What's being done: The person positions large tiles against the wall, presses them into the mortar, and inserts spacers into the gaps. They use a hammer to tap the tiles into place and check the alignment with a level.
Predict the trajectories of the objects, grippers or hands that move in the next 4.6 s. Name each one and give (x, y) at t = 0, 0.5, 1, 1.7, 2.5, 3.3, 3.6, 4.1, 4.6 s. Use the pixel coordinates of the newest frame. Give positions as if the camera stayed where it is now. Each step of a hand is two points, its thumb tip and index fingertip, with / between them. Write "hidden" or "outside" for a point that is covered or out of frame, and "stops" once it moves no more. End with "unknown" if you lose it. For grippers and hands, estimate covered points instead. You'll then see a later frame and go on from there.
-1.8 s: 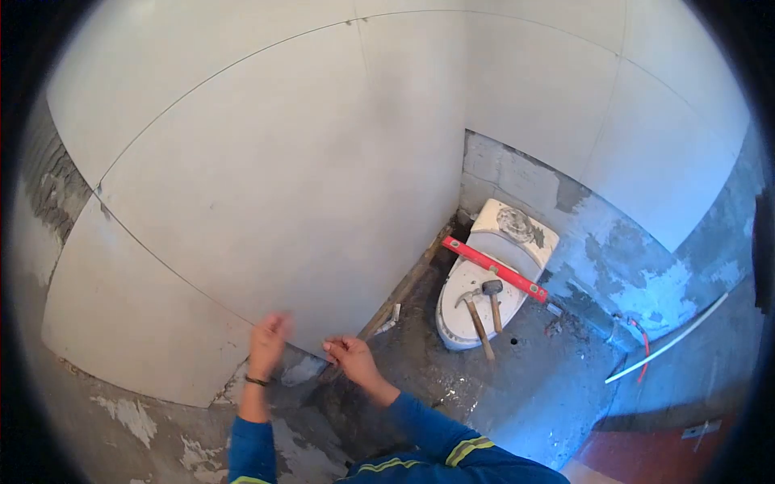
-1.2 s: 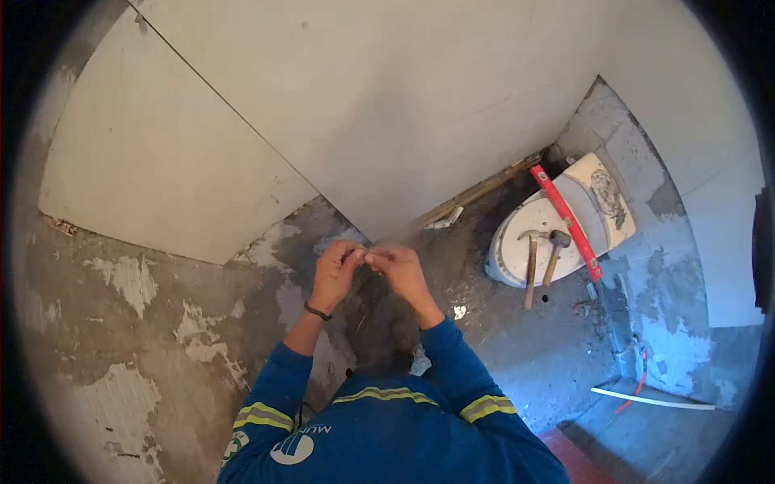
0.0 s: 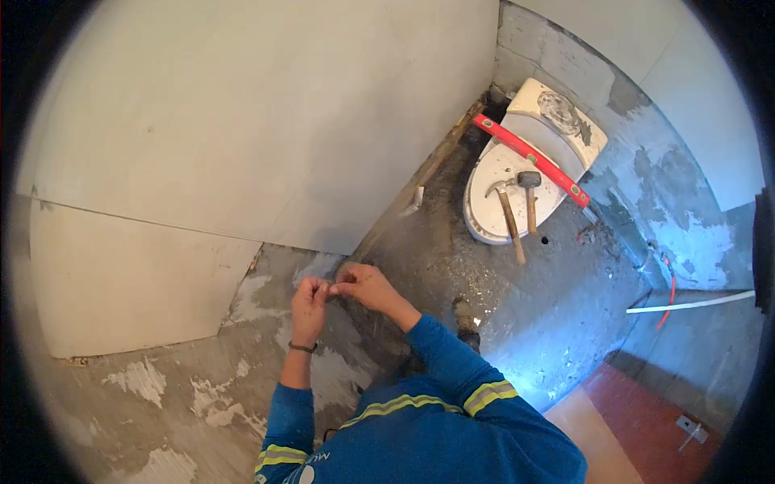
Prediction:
small tile spacer piece: (331, 290) (393, 262) (409, 233) (343, 259) (326, 289) (273, 251) (288, 238) (314, 228) (376, 207)
left hand: (326, 283)/(324, 284) (222, 176)/(227, 181) (244, 192)/(248, 195) (166, 139)/(174, 123) (114, 182)/(125, 144) (211, 234)/(213, 215) (223, 236)/(230, 213) (302, 237)/(304, 228) (370, 207)/(363, 205)
right hand: (335, 285)/(343, 283) (395, 260)/(396, 258) (412, 234)/(411, 230) (339, 257)/(341, 254) (322, 286)/(328, 287) (275, 251)/(281, 247) (288, 240)/(293, 237) (318, 223)/(321, 221) (379, 200)/(374, 199)

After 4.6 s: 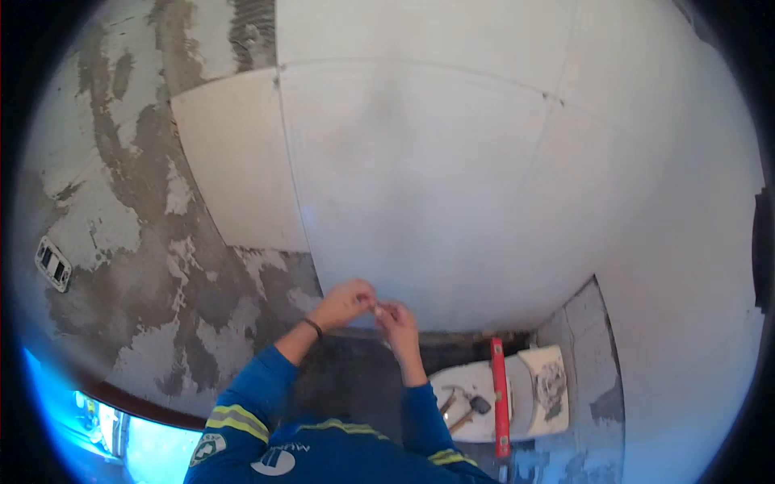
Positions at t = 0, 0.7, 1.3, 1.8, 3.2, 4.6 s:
small tile spacer piece: (375, 306) (419, 311) (406, 308) (336, 308) (394, 250) (544, 132)
left hand: (373, 303)/(372, 299) (417, 307)/(418, 301) (405, 300)/(401, 297) (331, 297)/(329, 294) (381, 246)/(380, 242) (310, 275)/(307, 263)
right hand: (380, 305)/(379, 303) (424, 314)/(421, 314) (409, 308)/(408, 310) (341, 307)/(345, 306) (402, 252)/(403, 249) (530, 132)/(532, 142)

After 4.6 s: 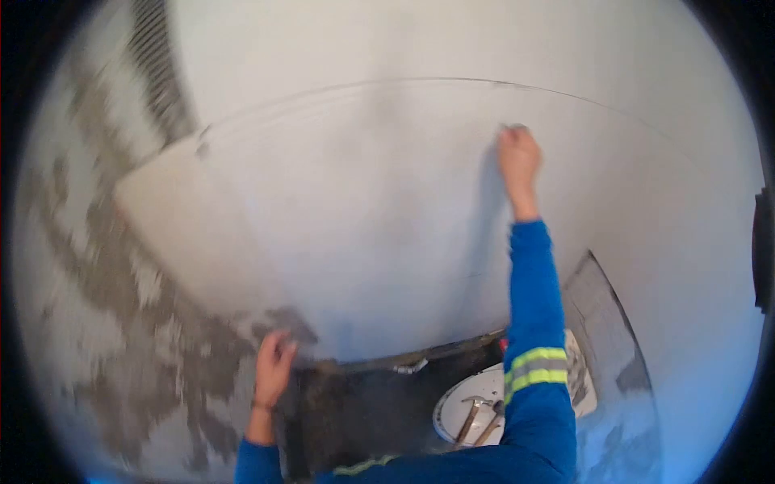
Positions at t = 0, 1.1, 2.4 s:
small tile spacer piece: (510, 127) hidden (292, 316)
left hand: (294, 343)/(289, 331) (278, 324)/(282, 320) (250, 307)/(259, 307)
right hand: (495, 132)/(499, 142) (278, 331)/(280, 340) (285, 316)/(290, 322)

